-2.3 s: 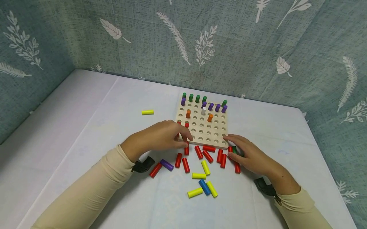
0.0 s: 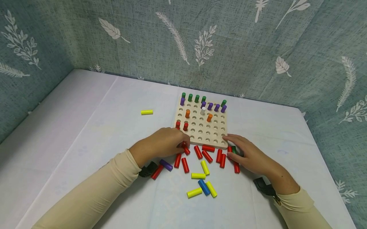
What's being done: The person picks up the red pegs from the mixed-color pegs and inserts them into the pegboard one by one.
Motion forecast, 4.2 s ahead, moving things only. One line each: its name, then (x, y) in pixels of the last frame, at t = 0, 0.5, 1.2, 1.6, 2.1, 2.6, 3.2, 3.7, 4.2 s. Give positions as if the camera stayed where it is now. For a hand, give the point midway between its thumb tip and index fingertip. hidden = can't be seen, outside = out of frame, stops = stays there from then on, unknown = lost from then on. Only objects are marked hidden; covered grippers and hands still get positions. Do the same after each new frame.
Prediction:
red peg: (186, 149) (186, 149) (187, 148) (187, 147) (190, 148) (191, 147) (193, 143) stops
left hand: (182, 151) (182, 151) (183, 150) (183, 149) (185, 150) (187, 149) (188, 145) stops

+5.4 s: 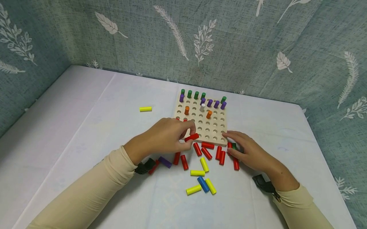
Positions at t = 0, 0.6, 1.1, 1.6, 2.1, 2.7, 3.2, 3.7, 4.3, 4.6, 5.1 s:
red peg: (192, 137) (189, 129) (187, 125) (185, 125) (185, 129) (186, 132) stops
left hand: (186, 139) (184, 130) (181, 128) (180, 129) (180, 133) (180, 137) stops

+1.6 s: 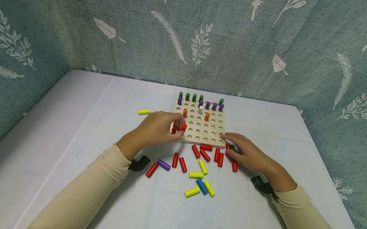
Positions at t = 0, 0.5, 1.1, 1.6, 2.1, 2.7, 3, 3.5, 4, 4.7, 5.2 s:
red peg: (183, 127) (183, 131) (184, 134) stops
left hand: (178, 131) (178, 135) (178, 139) stops

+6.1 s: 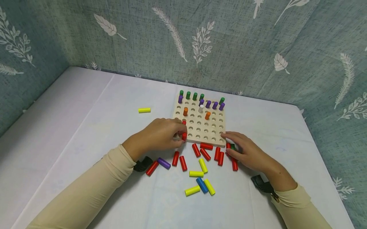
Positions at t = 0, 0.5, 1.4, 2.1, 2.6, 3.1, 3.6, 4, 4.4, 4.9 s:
red peg: (184, 136) (182, 128) (182, 131) stops
red peg: (175, 158) (175, 158) (175, 158) (175, 158) (175, 158) (176, 159) (178, 161) (181, 159) (187, 154) (188, 135)
red peg: (183, 163) (183, 163) (183, 163) (183, 163) (183, 163) (183, 163) (184, 163) (193, 161) stops
left hand: (179, 141) (179, 132) (177, 135) (180, 133) (176, 152) (174, 156) (173, 158) (173, 157) (177, 153) (178, 135)

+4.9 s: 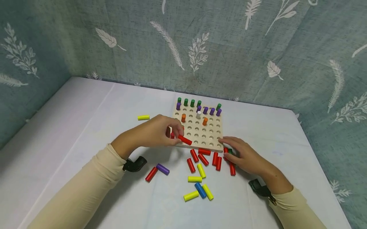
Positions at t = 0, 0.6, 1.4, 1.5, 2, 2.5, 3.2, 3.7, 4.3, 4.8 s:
red peg: (185, 140) (186, 125) (189, 130) stops
left hand: (176, 140) (180, 126) (184, 130) (184, 131) (185, 131) (185, 131) (186, 132) (170, 146) (152, 166) (151, 172)

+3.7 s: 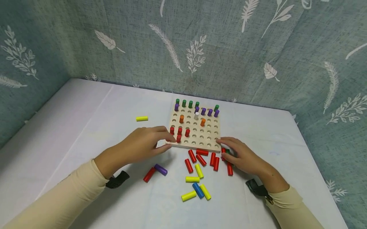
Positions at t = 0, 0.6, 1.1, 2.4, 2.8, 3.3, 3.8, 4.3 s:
red peg: (150, 174) (150, 174) (150, 174) (155, 155) (170, 146) (185, 134) (196, 129) (194, 129)
left hand: (168, 146) (150, 166) (149, 172) (154, 157) (168, 150) (184, 136) (194, 129) (192, 128)

